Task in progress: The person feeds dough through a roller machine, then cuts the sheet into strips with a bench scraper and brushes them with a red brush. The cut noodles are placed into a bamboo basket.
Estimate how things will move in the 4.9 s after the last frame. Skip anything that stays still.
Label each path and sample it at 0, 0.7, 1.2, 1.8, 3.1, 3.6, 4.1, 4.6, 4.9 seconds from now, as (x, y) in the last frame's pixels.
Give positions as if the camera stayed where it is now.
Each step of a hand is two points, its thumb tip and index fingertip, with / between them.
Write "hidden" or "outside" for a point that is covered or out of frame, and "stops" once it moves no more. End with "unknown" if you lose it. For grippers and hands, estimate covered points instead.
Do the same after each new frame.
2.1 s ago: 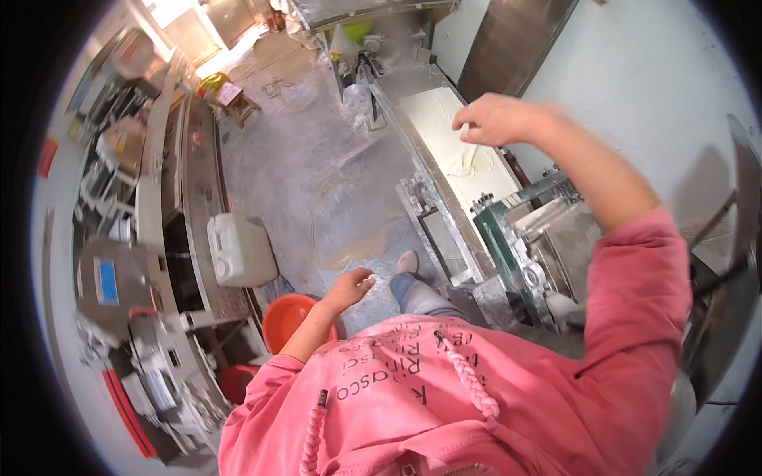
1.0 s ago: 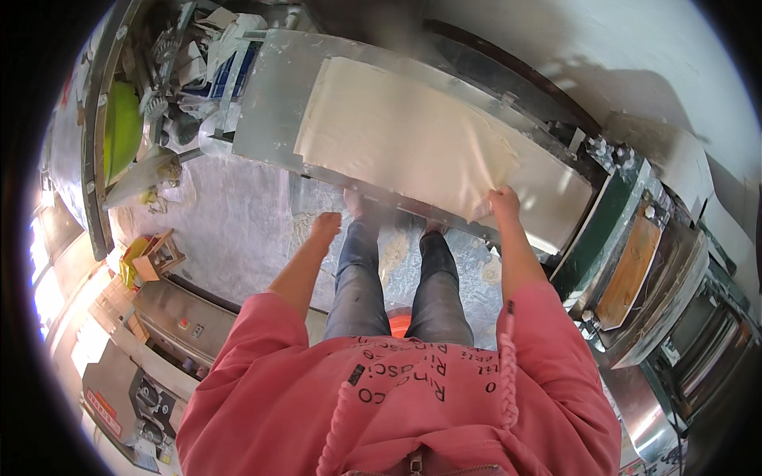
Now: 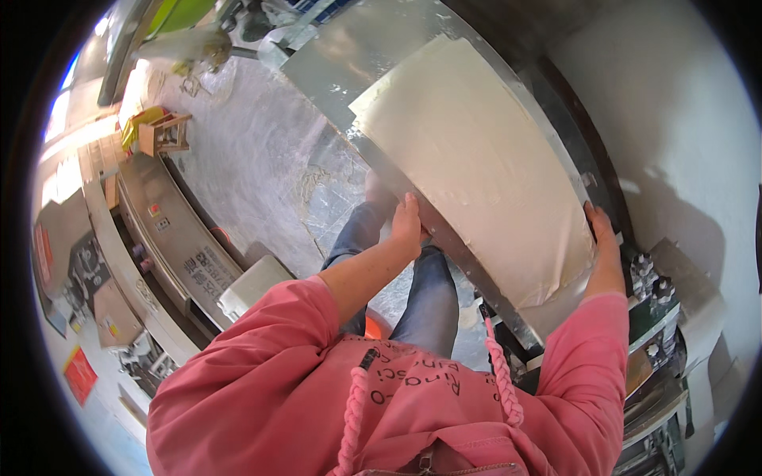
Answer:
long metal tray: (458, 161) (357, 215) (252, 240) (183, 126) outside outside outside outside outside
stack of long dough sheets: (476, 173) (379, 219) (262, 243) (173, 133) outside outside outside outside outside
left hand: (408, 194)/(418, 199) (316, 262)/(333, 260) (244, 305)/(264, 296) (166, 213)/(183, 203) (193, 1)/(198, 11) outside/(202, 10) outside/(211, 3) outside outside
right hand: (586, 202)/(584, 209) (478, 179)/(497, 186) (276, 154)/(311, 142) (193, 20)/(232, 4) outside outside outside outside outside

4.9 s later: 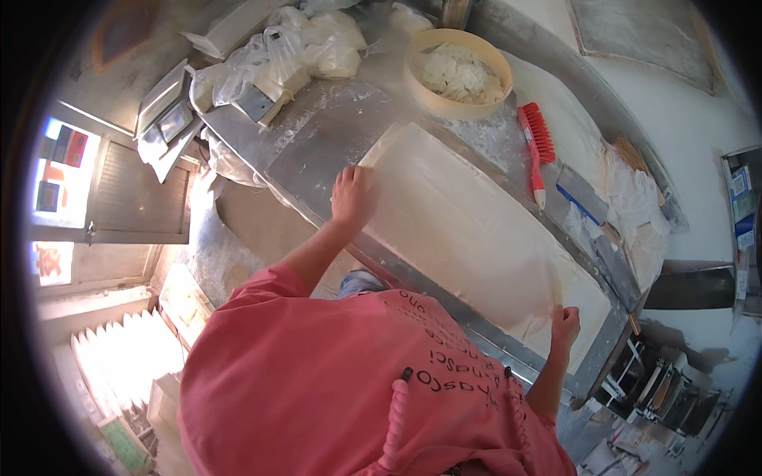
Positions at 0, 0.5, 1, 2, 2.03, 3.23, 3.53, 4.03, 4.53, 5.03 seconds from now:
stack of long dough sheets: (474, 236) (478, 234) (477, 259) (478, 255) (478, 254) (472, 253) (475, 248) (466, 235) (471, 231) (483, 240)
left hand: (378, 183)/(370, 179) (378, 182)/(374, 176) (369, 152)/(363, 152) (358, 136)/(349, 135) (356, 135)/(348, 135) (359, 139)/(352, 144) (362, 148)/(351, 155) (364, 166)/(358, 171) (371, 169)/(364, 174) (430, 218)/(435, 185)
right hand: (558, 307)/(561, 315) (564, 320)/(567, 326) (578, 339)/(577, 345) (581, 331)/(581, 334) (582, 331)/(581, 334) (590, 322)/(593, 326) (580, 309)/(594, 304) (540, 298)/(548, 306) (552, 296)/(553, 295) (569, 316)/(571, 311)

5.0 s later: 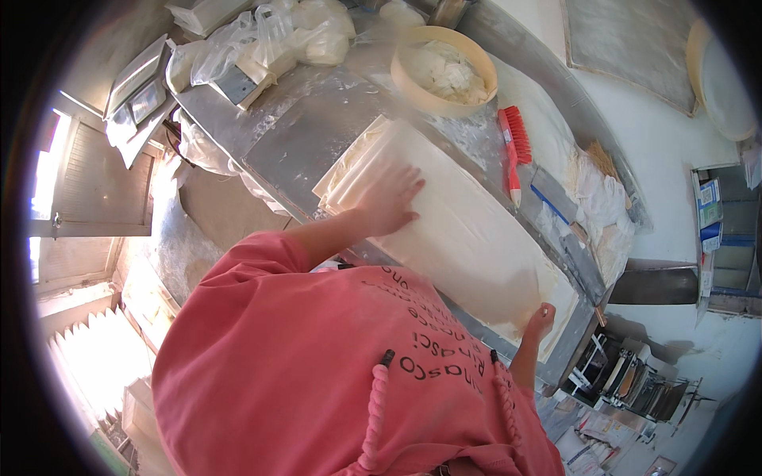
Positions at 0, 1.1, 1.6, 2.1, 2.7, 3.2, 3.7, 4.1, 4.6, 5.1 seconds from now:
stack of long dough sheets: (458, 234) (462, 251) (459, 246) stops
long steel cleaver: (583, 269) (583, 269) (583, 269) (571, 264) (590, 287) (618, 286) (593, 235) (526, 166) (509, 173) (475, 192)
small rectangular metal plate: (235, 84) (235, 84) (235, 84) (235, 84) (235, 84) (235, 84) (241, 91) (220, 125) (213, 66) (409, 175)
left hand: (413, 212)/(419, 179) (407, 174)/(411, 139) (412, 213)/(426, 179) (429, 243)/(435, 208) (439, 246)/(441, 212) (364, 169)/(361, 168) (246, 92)/(227, 106) (227, 137)/(231, 145) (212, 76)/(212, 80) (383, 184)/(379, 193)
right hand: (542, 308)/(543, 304) (529, 310)/(534, 305) (512, 278)/(532, 264) (578, 300)/(592, 295) (611, 329)/(616, 326) (597, 334)/(599, 335) (558, 307)/(556, 313) (499, 265)/(502, 276) (481, 271)/(480, 278) (430, 283)/(435, 285)

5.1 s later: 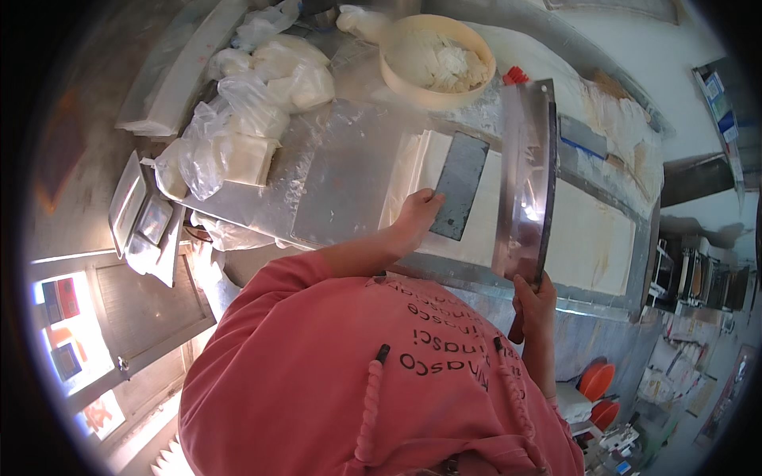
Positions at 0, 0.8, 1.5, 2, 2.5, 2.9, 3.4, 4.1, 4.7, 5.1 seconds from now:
long steel cleaver: (526, 181) (439, 188) (432, 190) (430, 192) (429, 191) (427, 191) (402, 314) (482, 255) (491, 211) (482, 197)
small rectangular metal plate: (458, 186) (459, 193) (459, 193) (459, 193) (459, 193) (459, 193) (459, 193) (459, 193) (463, 195) (441, 192)
bunch of narrow dough strips: hidden hidden hidden hidden hidden (404, 174) (404, 174) (360, 157) stops
left hand: (436, 201)/(435, 209) (424, 197)/(432, 167) (423, 192)/(430, 163) (467, 110)/(445, 126) (456, 120)/(440, 135) (452, 117)/(439, 130) (436, 234)/(450, 210) (409, 172)/(417, 157) (443, 187)/(442, 192) (427, 187)/(420, 191)
right hand: (517, 277)/(520, 276) (417, 275)/(428, 268) (412, 274)/(426, 268) (411, 274)/(415, 276) (413, 280)/(416, 281) (410, 269)/(413, 271) (379, 382)/(386, 380) (437, 345)/(438, 348) (470, 291)/(469, 292) (465, 282)/(465, 284)

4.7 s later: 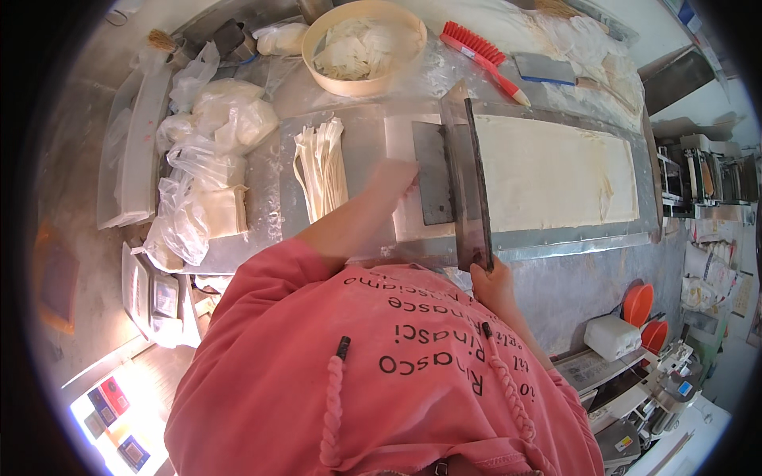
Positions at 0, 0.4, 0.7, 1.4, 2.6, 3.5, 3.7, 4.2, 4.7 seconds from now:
long steel cleaver: (468, 178) (456, 168) (450, 161) (445, 162) (449, 179) (523, 253) (528, 193) (526, 149) (500, 156)
small rectangular metal plate: (433, 173) (414, 175) (413, 176) (409, 176) (409, 176) (407, 175) (410, 171) (407, 167) (448, 170)
left hand: (414, 170)/(415, 175) (400, 174)/(395, 180) (403, 181)/(392, 179) unknown
right hand: (474, 266)/(474, 266) (465, 260)/(466, 260) (455, 253)/(458, 253) (450, 252)/(456, 244) (459, 261)/(461, 263) (512, 308)/(515, 310) (523, 285)/(525, 285) (546, 243)/(546, 249) (518, 248)/(517, 249)

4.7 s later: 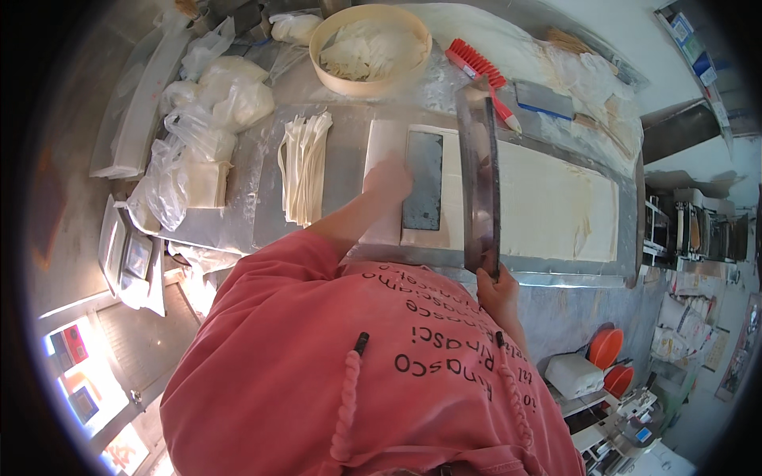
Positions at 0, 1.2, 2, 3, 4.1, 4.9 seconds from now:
long steel cleaver: (479, 176) (461, 179) (457, 182) (446, 255) (515, 184) (510, 184)
small rectangular metal plate: (423, 181) (418, 177) (418, 177) (418, 177) (418, 179) (460, 187)
right hand: (482, 269)/(481, 271) (451, 262)/(456, 255) (451, 263)/(452, 266) (435, 339)/(437, 343) (526, 281)/(526, 284) (503, 275)/(503, 276)

